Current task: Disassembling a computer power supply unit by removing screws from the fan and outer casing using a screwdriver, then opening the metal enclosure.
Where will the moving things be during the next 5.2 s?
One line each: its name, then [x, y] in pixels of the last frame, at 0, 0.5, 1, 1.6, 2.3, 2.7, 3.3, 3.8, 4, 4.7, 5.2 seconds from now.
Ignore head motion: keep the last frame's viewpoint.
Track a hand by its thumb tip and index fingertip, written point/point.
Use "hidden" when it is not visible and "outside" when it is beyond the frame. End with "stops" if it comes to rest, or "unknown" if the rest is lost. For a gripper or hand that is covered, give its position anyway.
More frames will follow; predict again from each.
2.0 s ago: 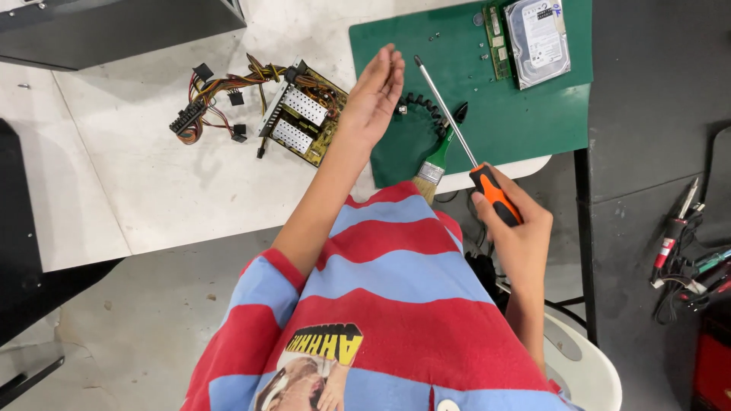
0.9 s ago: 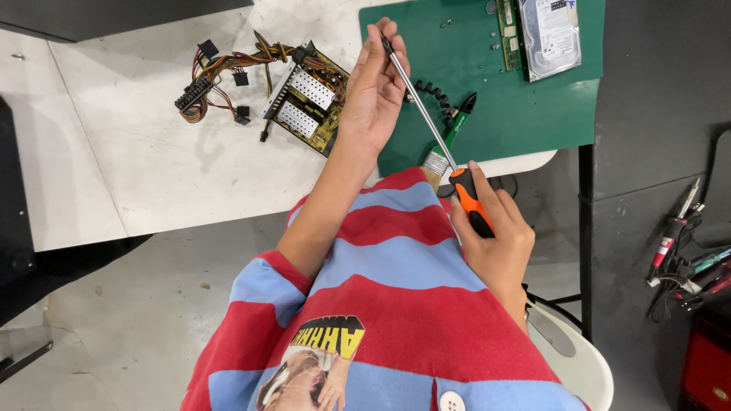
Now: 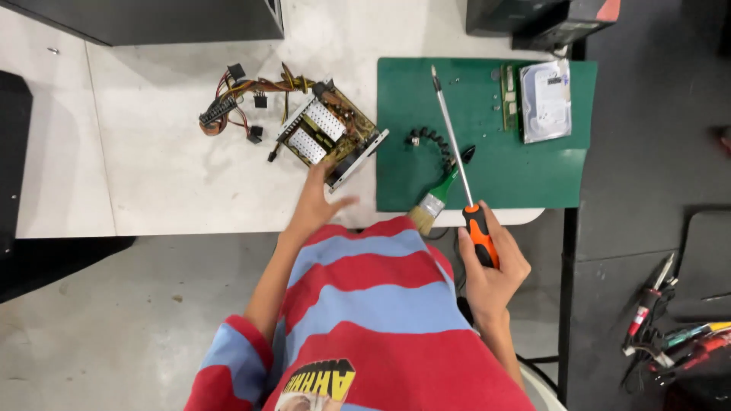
orange and black screwdriver: [466, 186] [472, 186] [399, 231] [379, 220] [399, 211] [403, 212] [401, 222] [402, 208] [402, 204] [395, 214] [391, 217]
open power supply unit with fan and cables: [329, 135] [318, 124] [320, 118] [316, 117] [323, 125] [324, 127] [322, 126] [320, 123] [319, 120] [318, 118] [320, 113]
left hand: [357, 189]/[332, 157] [321, 157]/[312, 149] [296, 141]/[308, 144] [291, 131]/[300, 129] [309, 146]/[302, 137] [313, 149]/[306, 139] [312, 150]/[302, 140] [307, 151]/[300, 142] [303, 148]/[298, 141] [303, 149]/[297, 145] [308, 155]/[301, 148]
right hand: [465, 227]/[482, 207] [461, 238]/[480, 218] [414, 261]/[418, 239] [398, 251]/[403, 227] [435, 233]/[439, 207] [456, 230]/[468, 211] [432, 242]/[440, 243] [427, 229]/[440, 228] [428, 224]/[451, 218] [417, 246]/[424, 237] [414, 239]/[418, 257]

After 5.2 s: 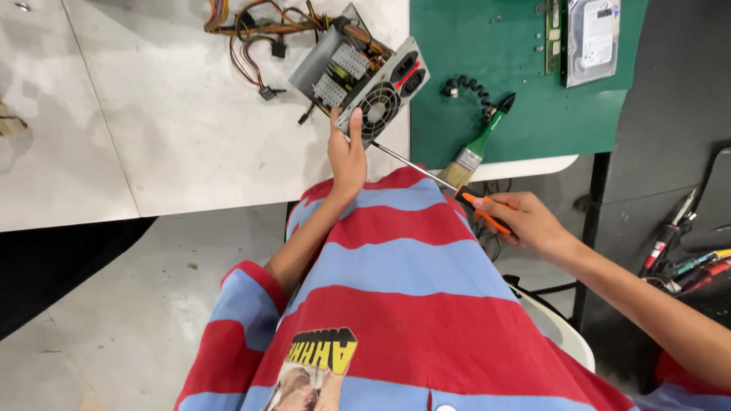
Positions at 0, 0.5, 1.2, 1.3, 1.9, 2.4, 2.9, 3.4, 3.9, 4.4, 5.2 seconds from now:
orange and black screwdriver: [449, 186] [427, 190] [449, 176] [446, 178] [447, 179] [443, 190] [447, 180] stops
open power supply unit with fan and cables: [359, 74] [340, 90] [357, 78] [356, 75] [356, 74] [358, 79] [356, 78] [353, 83] [353, 77] stops
left hand: [353, 125]/[338, 115] [341, 131]/[328, 123] [354, 116]/[342, 108] [356, 115]/[343, 108] [355, 113]/[349, 110] [355, 117]/[344, 110] [355, 116]/[339, 108] [351, 117]/[345, 110] [351, 115]/[338, 109] [348, 111]/[337, 107] [342, 107]/[333, 103]
right hand: [477, 207]/[480, 225] [450, 219]/[462, 217] [480, 199]/[477, 160] [471, 203]/[477, 160] [481, 208]/[482, 169] [458, 211]/[473, 187] [479, 217]/[486, 191] [467, 205]/[472, 189] [470, 203]/[476, 189] [474, 208]/[477, 183] [473, 216]/[473, 170]

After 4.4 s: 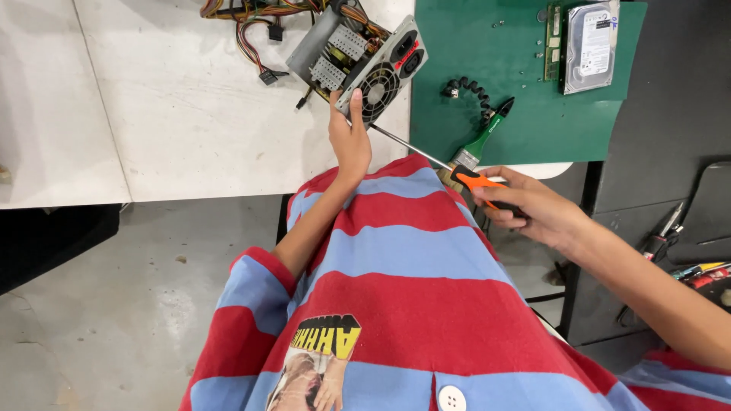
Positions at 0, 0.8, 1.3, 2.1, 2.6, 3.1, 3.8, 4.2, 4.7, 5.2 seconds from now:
orange and black screwdriver: [448, 168] [445, 166] [441, 162] [432, 162] [428, 161] [433, 160] [422, 163] [411, 179] [548, 150] [542, 123]
open power supply unit with fan and cables: [356, 59] [355, 57] [352, 58] [351, 56] [350, 54] [348, 56] [347, 54] [345, 49] [351, 60] [362, 79]
left hand: [352, 95]/[341, 92] [346, 90]/[337, 87] [345, 90]/[333, 87] [344, 88]/[327, 85] [339, 81]/[332, 78] [339, 82]/[335, 82] [332, 76]/[335, 79] [320, 64]/[322, 83] [352, 104]/[334, 90] [378, 130]/[368, 108]
right hand: [475, 197]/[478, 174] [473, 205]/[475, 159] [478, 189]/[476, 160] [446, 190]/[464, 154] [443, 189]/[458, 146] [450, 181]/[451, 140] [438, 180]/[443, 169] [449, 186]/[410, 205] [521, 164]/[535, 162] [500, 136]/[537, 130]

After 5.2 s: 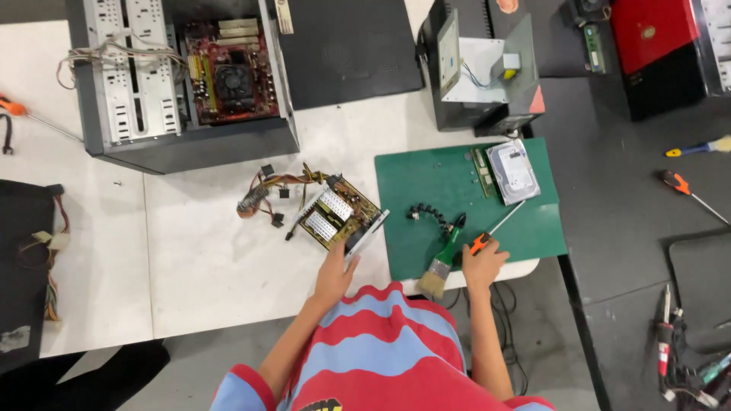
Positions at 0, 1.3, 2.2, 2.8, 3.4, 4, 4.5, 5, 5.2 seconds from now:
orange and black screwdriver: [493, 229] [474, 227] stops
open power supply unit with fan and cables: [340, 217] [353, 197] [393, 160] stops
grey metal power supply cover: [480, 65] [508, 191] [491, 219] [380, 230] [337, 254] [333, 254] [364, 262] [347, 272] [332, 263]
green-handled paintbrush: [443, 258] [443, 258] [443, 258] [443, 258] [444, 244] [460, 253] [379, 254] [416, 250] [507, 210]
left hand: [357, 252]/[347, 236] [360, 238]/[362, 216] [386, 201]/[400, 175] [349, 239]/[368, 242] [314, 275]/[326, 255] [308, 273]/[321, 250] [323, 244]/[353, 238] [306, 255]/[337, 247] [290, 255]/[319, 243]
right hand: [464, 244]/[491, 236] [510, 212]/[518, 205] [496, 253]/[502, 245] [393, 274]/[381, 264] [426, 257]/[450, 223] [460, 253]/[488, 225] [379, 266]/[368, 247] [413, 264]/[414, 252] [491, 219]/[500, 209]

